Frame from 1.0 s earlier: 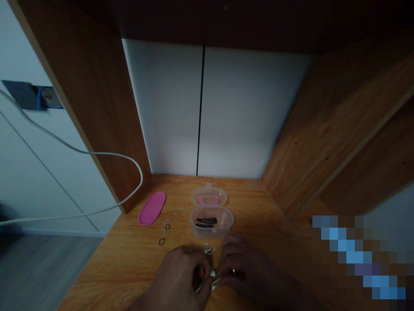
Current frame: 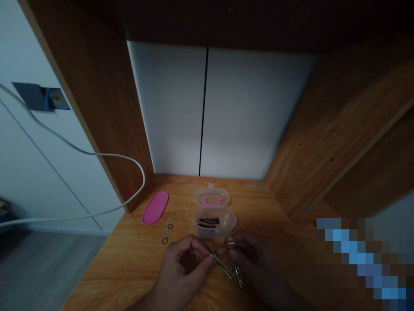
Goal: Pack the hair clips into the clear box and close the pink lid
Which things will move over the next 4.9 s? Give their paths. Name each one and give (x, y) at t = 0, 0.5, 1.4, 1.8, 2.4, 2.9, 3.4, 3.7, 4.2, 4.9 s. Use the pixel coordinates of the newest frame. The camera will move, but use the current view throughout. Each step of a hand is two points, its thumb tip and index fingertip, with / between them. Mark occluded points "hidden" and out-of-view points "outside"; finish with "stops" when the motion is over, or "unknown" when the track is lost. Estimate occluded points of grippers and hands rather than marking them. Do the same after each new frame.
silver alligator hair clip: (219, 263) (210, 254) (217, 256) (222, 262) (231, 233) (219, 222) stops
silver alligator hair clip: (231, 246) (222, 256) (220, 258) (224, 264) (232, 234) (220, 222) (222, 226) stops
ornate gold hair clip: (210, 247) (210, 247) (210, 247) (210, 247) (210, 247) (210, 247) (208, 252) (210, 258) (213, 261) (216, 257)
ornate gold hair clip: (238, 277) (238, 277) (238, 277) (238, 277) (238, 277) (238, 277) (238, 277) (242, 275) (242, 284) (226, 263)
left hand: (212, 256)/(208, 262) (212, 249)/(205, 231) (221, 267)/(220, 250) (217, 266)/(224, 255) (203, 247)/(208, 239) (202, 247)/(208, 250) (204, 256)/(206, 257) (204, 261)/(210, 261) (213, 262)/(217, 258) (218, 258)/(218, 259)
right hand: (229, 250)/(227, 249) (221, 259)/(222, 256) (220, 264)/(219, 252) (224, 273)/(217, 247) (236, 242)/(237, 232) (226, 227)/(224, 217) (231, 262)/(239, 263) (232, 265)/(240, 269) (231, 265)/(245, 275) (226, 262)/(227, 253)

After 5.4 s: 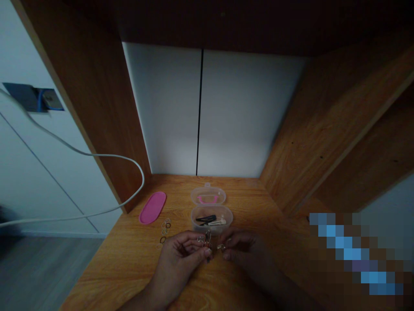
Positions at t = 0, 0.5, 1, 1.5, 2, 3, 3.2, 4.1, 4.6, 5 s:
ornate gold hair clip: (206, 241) (208, 244) (212, 247) (215, 249) (218, 240) (215, 223) stops
ornate gold hair clip: (224, 245) (221, 244) (218, 245) (218, 247) (220, 240) (217, 224) stops
left hand: (212, 248)/(209, 244) (215, 250)/(213, 243) (218, 253)/(219, 243) (216, 260)/(220, 251) (205, 248)/(209, 239) (169, 222)/(169, 218) (168, 223)/(166, 221) (172, 217)/(176, 214) stops
right hand: (221, 255)/(225, 256) (220, 246)/(218, 253) (218, 253)/(221, 252) (215, 259)/(217, 241) (229, 239)/(226, 236) (239, 215)/(231, 209) (240, 216)/(232, 210) (242, 216)/(233, 211) (237, 218)/(230, 214) (233, 221)/(227, 217)

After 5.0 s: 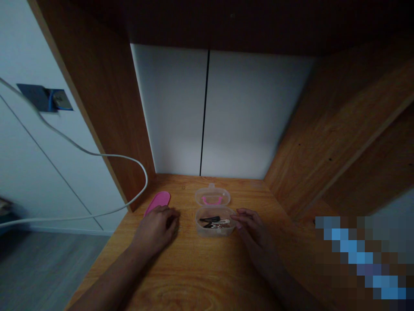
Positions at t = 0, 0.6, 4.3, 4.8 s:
left hand: (177, 218)/(181, 218) (182, 196)/(184, 197) unknown

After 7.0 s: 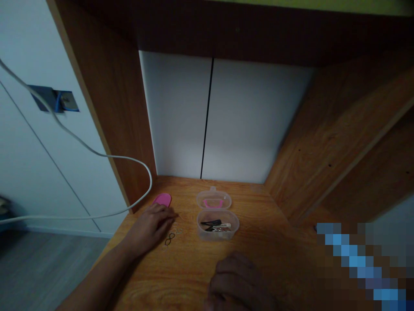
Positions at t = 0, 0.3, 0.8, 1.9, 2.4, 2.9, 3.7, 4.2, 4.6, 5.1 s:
pink oval lid: (162, 200) (162, 200) (162, 200) (162, 200) (162, 200) (162, 200) (164, 201) (215, 224) (217, 218) (218, 220)
small pink hair elastic: hidden hidden hidden (169, 252) (205, 273) (206, 269) (201, 280) stops
left hand: (173, 219)/(179, 218) (175, 222)/(176, 224) (165, 231)/(164, 237) (168, 254)/(167, 255) (206, 276)/(198, 278) (207, 273)/(200, 271) (166, 211)/(161, 193) (197, 243)/(205, 225) (194, 237)/(205, 220) (193, 238)/(206, 224)
right hand: (211, 305)/(199, 303) (216, 275)/(202, 273) (219, 275)/(204, 275) (217, 276)/(203, 276) (202, 290)/(206, 284) (208, 271)/(204, 273) (216, 264)/(205, 257) (231, 237)/(222, 227) (227, 231)/(225, 221) (227, 233)/(224, 222)

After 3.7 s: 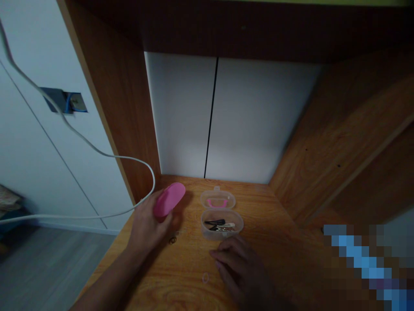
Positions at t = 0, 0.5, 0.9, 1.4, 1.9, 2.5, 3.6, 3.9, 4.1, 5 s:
pink oval lid: (169, 200) (220, 224) (222, 218) (223, 220) (220, 220) stops
left hand: (170, 209)/(166, 192) (202, 242)/(210, 225) (199, 236)/(209, 219) (198, 237)/(210, 223) (194, 235)/(207, 223) (170, 225)/(176, 226) (171, 234)/(175, 231) (170, 231)/(176, 229) (172, 233)/(176, 229) (175, 235)/(180, 237)
right hand: (220, 263)/(210, 256) (235, 237)/(227, 226) (231, 231)/(229, 220) (232, 233)/(228, 222) (227, 243)/(228, 218) (203, 287)/(205, 281) (241, 226)/(232, 217) (239, 228)/(229, 216) (242, 229)/(231, 217) (242, 237)/(231, 228)

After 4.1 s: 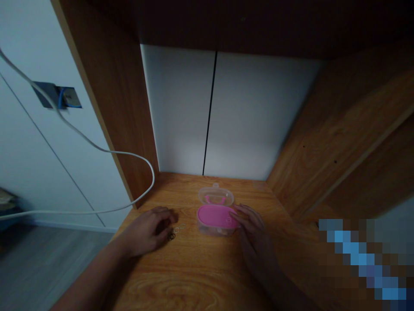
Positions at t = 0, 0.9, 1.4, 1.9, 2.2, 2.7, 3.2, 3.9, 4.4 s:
small white hair elastic: (177, 229) (177, 232) (180, 232) (210, 256) (210, 259) (209, 251) (211, 260) (213, 257) (223, 227)
left hand: (171, 229)/(175, 226) (174, 231)/(178, 233) (182, 232)/(178, 234) (215, 262)/(202, 255) (214, 264)/(202, 252) (212, 259)/(203, 251) (215, 274)/(204, 254) (214, 260)/(203, 248) (194, 223)/(190, 224)
right hand: (240, 225)/(230, 213) (240, 232)/(229, 223) (241, 245)/(228, 240) (214, 265)/(210, 260) (212, 264)/(209, 255) (219, 260)/(217, 261) (214, 264)/(208, 258) (216, 260)/(213, 257) (227, 228)/(227, 226)

